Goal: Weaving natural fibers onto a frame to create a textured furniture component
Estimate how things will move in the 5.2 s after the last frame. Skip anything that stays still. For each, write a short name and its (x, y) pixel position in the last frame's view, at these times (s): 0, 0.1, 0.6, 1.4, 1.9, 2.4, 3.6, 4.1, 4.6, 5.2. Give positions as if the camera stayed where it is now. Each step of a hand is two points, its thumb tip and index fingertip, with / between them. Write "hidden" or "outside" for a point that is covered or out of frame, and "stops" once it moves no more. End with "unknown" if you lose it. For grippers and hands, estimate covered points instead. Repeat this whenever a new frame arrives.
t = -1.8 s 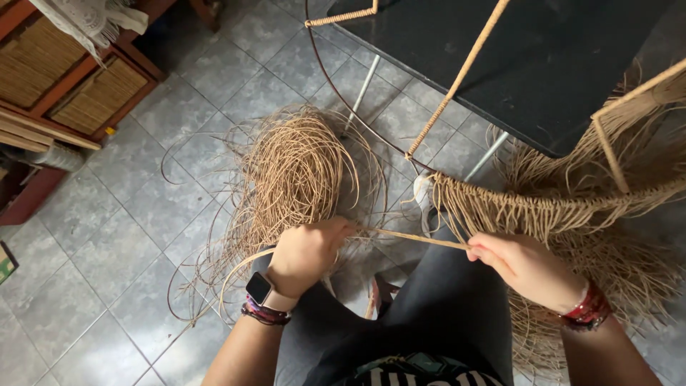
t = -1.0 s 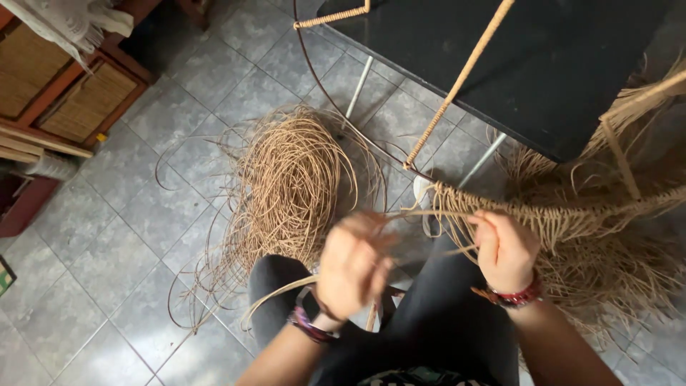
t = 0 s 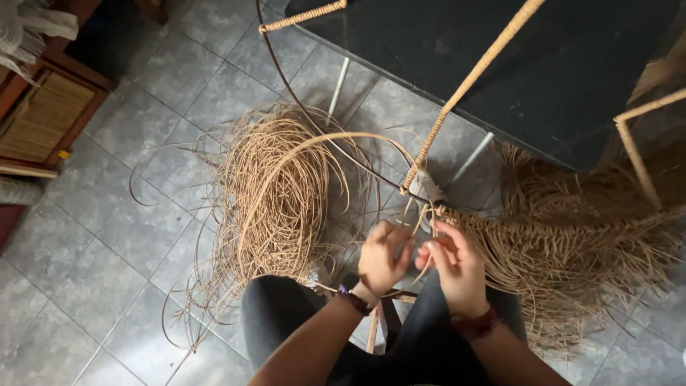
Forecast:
tan fiber strand: (420, 220) (429, 220) (439, 220) (420, 246) (422, 241) (421, 241) (423, 234) (423, 231) (428, 221) (411, 202)
left hand: (412, 241)/(412, 236) (417, 261)/(414, 257) (443, 209)/(438, 207) (401, 268)/(409, 266) (433, 292)/(436, 303) (432, 299)/(422, 310) (424, 289)/(425, 282) (427, 244)/(423, 232) (432, 185)/(428, 186) (429, 153)/(425, 155)
right hand: (430, 244)/(434, 222) (433, 246)/(423, 235) (438, 237)/(442, 232) (423, 244)/(425, 239) (429, 236)/(423, 239) (429, 234)/(423, 238) (428, 238)/(420, 240) (433, 242)/(426, 237) (431, 242)/(416, 251) (422, 254)/(413, 254)

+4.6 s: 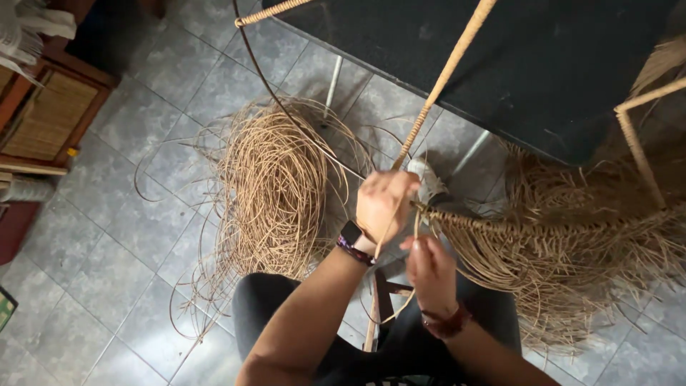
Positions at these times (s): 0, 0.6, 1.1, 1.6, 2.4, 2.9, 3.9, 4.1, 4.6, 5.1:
tan fiber strand: (416, 220) (400, 199) (393, 226) (406, 223) hidden hidden hidden hidden hidden hidden
tan fiber strand: hidden hidden hidden hidden hidden (282, 213) (281, 230) (302, 252) (319, 269) (338, 271)
left hand: (418, 183)/(415, 184) (416, 148)/(413, 150) (389, 248)/(396, 247) (402, 245)/(410, 244) (354, 240)/(362, 240) (260, 217)/(261, 214) (237, 247)/(257, 253) (333, 305)/(339, 309) (313, 313)/(337, 322) (244, 266)/(263, 274)
right hand: (419, 241)/(404, 250) (414, 252)/(405, 251) (393, 266)/(390, 267) (407, 204)/(409, 193) (349, 245)/(342, 245) (294, 200)/(297, 206) (299, 220)/(301, 234) (280, 219)/(275, 234) (306, 241)/(304, 259) (354, 276)/(354, 295)

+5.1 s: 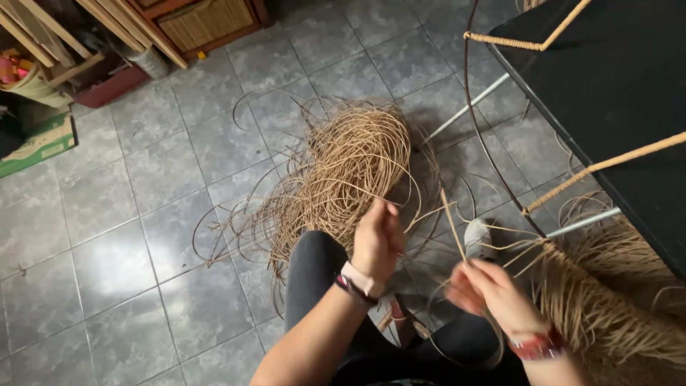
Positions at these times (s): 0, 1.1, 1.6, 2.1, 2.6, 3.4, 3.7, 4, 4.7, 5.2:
tan fiber strand: (459, 249) (472, 273) (476, 270) (473, 268) (494, 270) (500, 270) (487, 277) (464, 291) (557, 336) (441, 303)
left hand: (382, 202)/(396, 216) (422, 206)/(437, 217) (467, 283)/(461, 277) (470, 292)/(466, 310) (495, 232)/(507, 233) (509, 277)/(520, 276) (450, 218)/(467, 225) (571, 381)/(565, 331) (496, 334)/(473, 340) (535, 346)/(534, 314)
right hand: (460, 263)/(449, 279) (462, 235)/(452, 252) (486, 201)/(467, 212) (491, 231)/(464, 233) (492, 298)/(471, 302) (499, 294)/(491, 321) (533, 337)/(514, 327) (545, 357)/(538, 356) (600, 372)/(588, 360) (564, 349)/(560, 352)

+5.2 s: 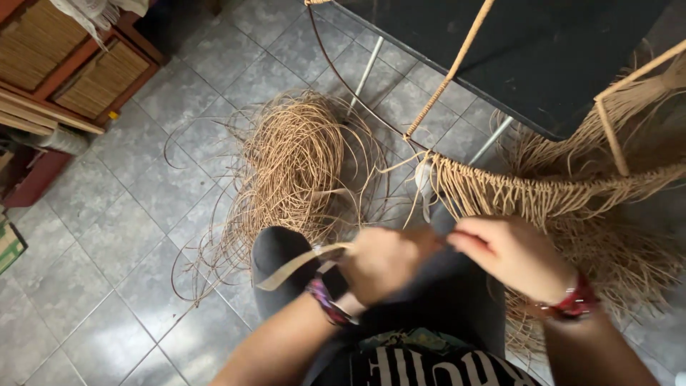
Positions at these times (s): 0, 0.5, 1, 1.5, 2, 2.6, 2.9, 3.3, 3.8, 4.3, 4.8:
tan fiber strand: (348, 248) (421, 228) (402, 210) (398, 194) (405, 157) (399, 149) (409, 165) (415, 174) (421, 175) (423, 176) (418, 183)
left hand: (427, 249)/(422, 224) (403, 240)/(405, 221) (351, 204)/(343, 204) (380, 185)/(374, 163) (409, 177)/(417, 163) (412, 171)/(426, 156) (415, 169)/(416, 163) (409, 206)/(406, 206) (432, 153)/(426, 149) (418, 205)/(410, 199) (419, 198)/(419, 187)
right hand: (460, 243)/(460, 247) (451, 237)/(445, 239) (474, 234)/(473, 234) (464, 198)/(455, 193) (453, 144)/(449, 141) (437, 143)/(438, 142) (422, 153)/(427, 147) (419, 195)/(412, 189) (429, 176)/(429, 169) (422, 186)/(417, 191) (422, 186)/(420, 189)

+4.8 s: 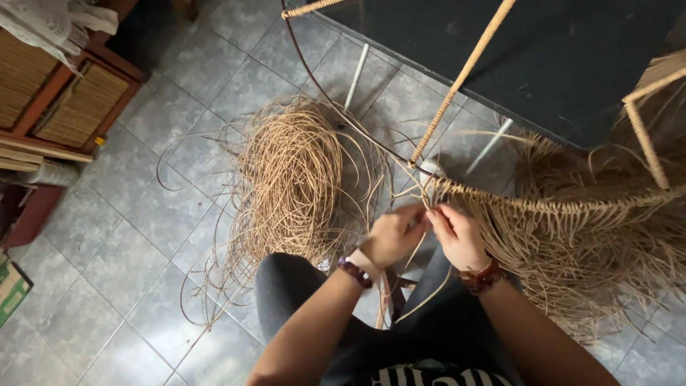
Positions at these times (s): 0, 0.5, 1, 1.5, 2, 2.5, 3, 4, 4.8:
tan fiber strand: (424, 209) (427, 215) (428, 213) (424, 215) (429, 214) (433, 215) (432, 218) (433, 196) (415, 207)
left hand: (428, 227)/(427, 214) (427, 232)/(429, 220) (421, 198)/(409, 175) (376, 214)/(377, 211) (415, 205)/(409, 199) (426, 213)/(435, 181) (434, 229)/(434, 199) (437, 125)/(436, 129) (409, 222)/(416, 233)
right hand: (429, 213)/(427, 215) (433, 211)/(426, 220) (433, 211)/(426, 218) (435, 213)/(426, 216) (434, 216)/(425, 217) (438, 214)/(426, 218) (436, 216)/(425, 216) (438, 228)/(436, 229) (410, 256)/(412, 257)

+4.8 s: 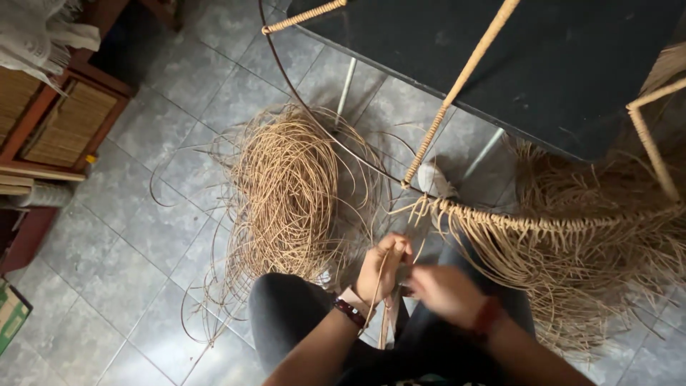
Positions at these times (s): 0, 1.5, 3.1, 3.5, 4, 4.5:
tan fiber strand: hidden (300, 210) (304, 274) (350, 313) (354, 298) (327, 301)
left hand: (404, 242)/(412, 253) (280, 216)/(285, 208) (216, 268)/(226, 260) (348, 302)/(342, 285) (366, 311)/(368, 318) (262, 269)/(277, 274)
right hand: (407, 274)/(410, 274) (300, 203)/(302, 210) (349, 263)/(330, 263) (316, 263)/(307, 278) (304, 251)/(299, 269) (336, 284)/(329, 294)

